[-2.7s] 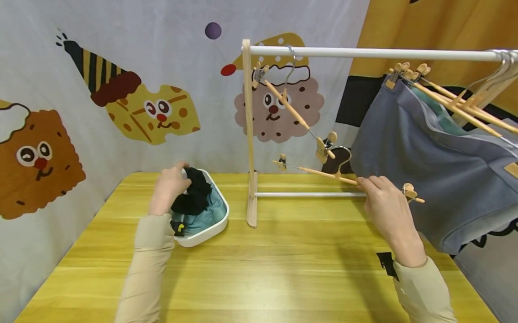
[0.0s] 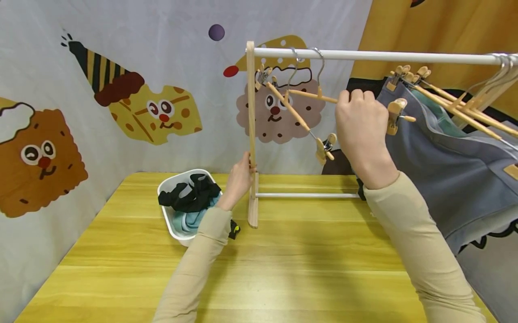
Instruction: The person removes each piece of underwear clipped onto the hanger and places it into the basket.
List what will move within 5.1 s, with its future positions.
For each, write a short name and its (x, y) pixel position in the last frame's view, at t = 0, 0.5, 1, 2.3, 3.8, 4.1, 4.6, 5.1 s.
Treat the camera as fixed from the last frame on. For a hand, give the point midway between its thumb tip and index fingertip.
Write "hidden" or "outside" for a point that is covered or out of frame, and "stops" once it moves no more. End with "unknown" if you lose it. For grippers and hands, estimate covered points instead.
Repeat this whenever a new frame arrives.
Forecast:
wooden clip hanger: (452, 109) (452, 109) (452, 109) (448, 106) (425, 116) (410, 125) (374, 144) (357, 162)
dark gray underwear: (439, 170) (439, 170) (439, 170) (418, 174) (396, 177) (382, 185) (359, 198) (341, 209)
left hand: (254, 163) (254, 163) (254, 163) (254, 163) (254, 164) (254, 163) (253, 151) (270, 142)
right hand: (351, 103) (340, 108) (339, 144) (469, 103) (445, 113) (426, 124) (395, 146) (371, 161)

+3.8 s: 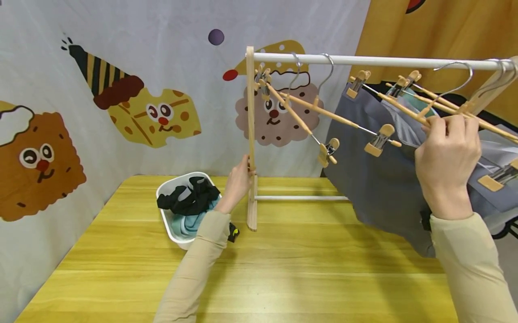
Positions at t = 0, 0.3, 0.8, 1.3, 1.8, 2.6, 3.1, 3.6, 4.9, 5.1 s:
wooden clip hanger: (422, 119) (407, 128) (372, 147) (356, 164) (335, 177) (325, 179) (324, 179) stops
dark gray underwear: (394, 179) (380, 187) (358, 200) (339, 210) (323, 220) (315, 222) (314, 223) hidden (311, 229) (311, 229)
left hand: (253, 166) (253, 166) (252, 153) (269, 145) (275, 147) (269, 156) (267, 156) (266, 156) stops
right hand: (441, 117) (423, 127) (393, 149) (369, 163) (348, 177) (338, 179) (336, 180) unknown

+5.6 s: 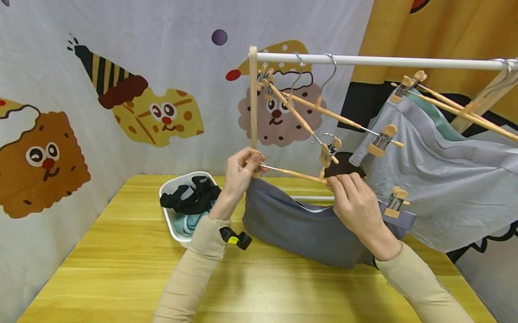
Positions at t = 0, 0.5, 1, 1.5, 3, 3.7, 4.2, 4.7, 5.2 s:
wooden clip hanger: (321, 180) (320, 180) (316, 181) (311, 185) (297, 186) (296, 186) (297, 188) (300, 199) (306, 192)
dark gray underwear: (312, 230) (343, 248) (353, 254) (350, 254) (345, 242) (341, 259) stops
left hand: (263, 156) (264, 156) (274, 158) (296, 181) (282, 183) (283, 184) (285, 187) (292, 196) (329, 262)
right hand: (333, 180) (332, 180) (329, 182) (323, 184) (367, 185) (369, 184) (343, 186) (329, 206) (337, 201)

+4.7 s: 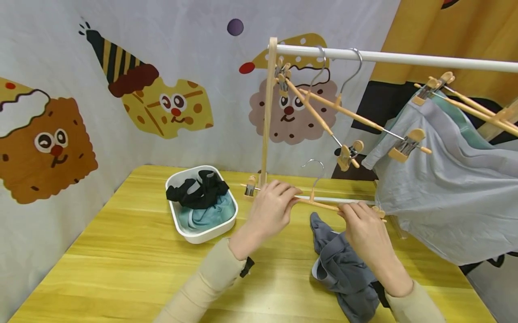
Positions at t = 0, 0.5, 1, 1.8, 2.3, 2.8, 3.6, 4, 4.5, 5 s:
wooden clip hanger: (312, 202) (318, 195) (320, 193) (323, 191) (326, 191) (328, 190) (329, 190) (331, 190) (335, 187) (344, 182)
dark gray underwear: (344, 267) (347, 266) (346, 267) (320, 274) (271, 238) (230, 190) (210, 201) (210, 201) (211, 208) (193, 203)
left hand: (303, 198) (338, 268) (334, 280) (308, 272) (256, 239) (217, 197) (196, 185) (201, 186) (218, 179) (258, 160)
right hand: (342, 210) (351, 205) (351, 204) (355, 201) (359, 202) (361, 201) (363, 200) (364, 201) (370, 198) (381, 195)

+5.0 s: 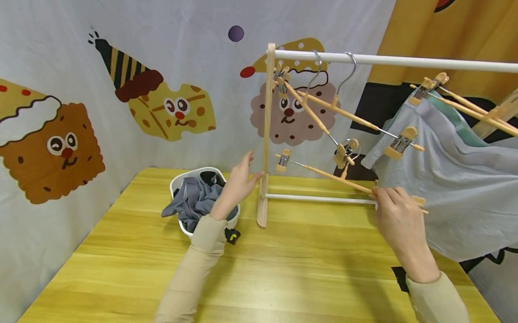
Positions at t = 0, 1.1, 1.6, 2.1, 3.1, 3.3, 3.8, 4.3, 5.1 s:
wooden clip hanger: (342, 180) (381, 154) (392, 137) (405, 117) (381, 106) (375, 108) (368, 109) (364, 109) (362, 109)
left hand: (259, 160) (269, 155) stops
right hand: (378, 193) (425, 166) unknown

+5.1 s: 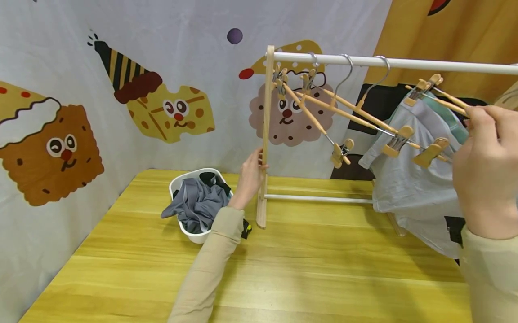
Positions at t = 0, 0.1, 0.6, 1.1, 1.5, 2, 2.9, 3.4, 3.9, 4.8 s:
wooden clip hanger: (479, 118) (479, 119) (481, 120) (479, 120) (481, 116) (486, 115) (438, 141) (402, 156) (383, 166) (357, 179)
light gray underwear: (429, 187) (429, 187) (439, 186) (438, 185) (435, 182) (430, 181) (409, 204) (388, 211) (371, 218) (349, 225)
left hand: (268, 155) (268, 156) (268, 156) (268, 156) (268, 156) (267, 156) (267, 155) (267, 155) (277, 149) (300, 157)
right hand: (487, 108) (491, 106) (499, 122) (502, 124) (503, 120) (502, 114) (462, 141) (431, 165) (400, 169) (373, 180)

